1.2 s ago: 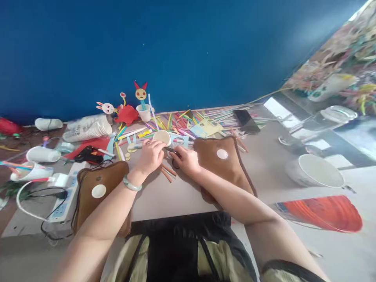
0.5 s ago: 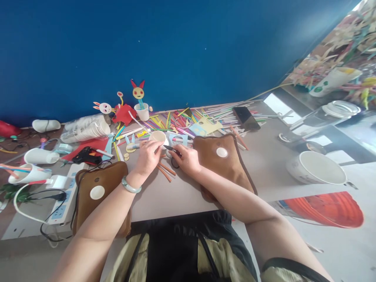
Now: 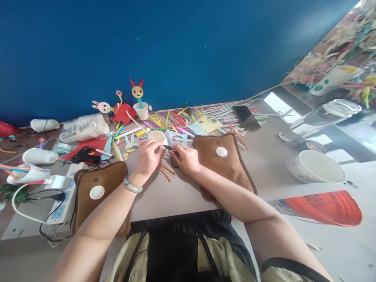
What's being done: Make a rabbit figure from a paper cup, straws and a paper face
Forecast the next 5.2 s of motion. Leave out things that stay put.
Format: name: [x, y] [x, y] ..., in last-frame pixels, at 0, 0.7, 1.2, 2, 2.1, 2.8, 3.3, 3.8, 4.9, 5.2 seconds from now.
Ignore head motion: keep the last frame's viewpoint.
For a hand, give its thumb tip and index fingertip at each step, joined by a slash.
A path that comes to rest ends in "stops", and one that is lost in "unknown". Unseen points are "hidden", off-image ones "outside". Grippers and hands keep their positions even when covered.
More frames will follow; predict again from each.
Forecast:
white paper cup: [157, 139] [157, 139] [159, 140] [163, 140] [164, 140] [162, 138] [162, 137] [166, 141] [168, 137] [168, 136]
left hand: [160, 145]/[164, 144] [160, 145]/[164, 143] [161, 146]/[166, 144] [158, 141]/[158, 139] [158, 142]/[158, 139] [160, 143]/[159, 141] [160, 144]/[160, 141] [161, 143]/[160, 141] stops

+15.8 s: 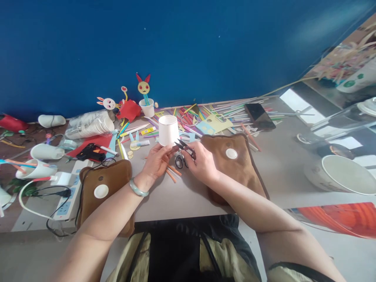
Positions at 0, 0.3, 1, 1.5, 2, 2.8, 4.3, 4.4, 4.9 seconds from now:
white paper cup: [169, 131] [170, 132] [169, 131] [170, 132] [172, 133] [174, 135] [176, 141] stops
left hand: [172, 144]/[170, 144] [171, 144]/[173, 143] [171, 144]/[172, 145] [170, 144]/[172, 145] [166, 141]/[164, 149] stops
right hand: [184, 151]/[186, 149] [184, 151]/[186, 148] [185, 150]/[186, 150] [186, 151]/[185, 149] [184, 153]/[185, 149] [182, 153]/[184, 152] [181, 155]/[184, 156] stops

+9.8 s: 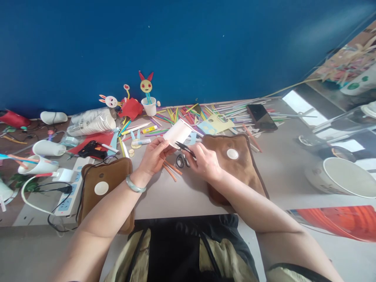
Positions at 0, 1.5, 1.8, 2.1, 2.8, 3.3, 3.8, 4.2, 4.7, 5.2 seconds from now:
white paper cup: [178, 133] [179, 140] [180, 141] [179, 141] [179, 141] [180, 142] [180, 143] [180, 143] [179, 142] [178, 140]

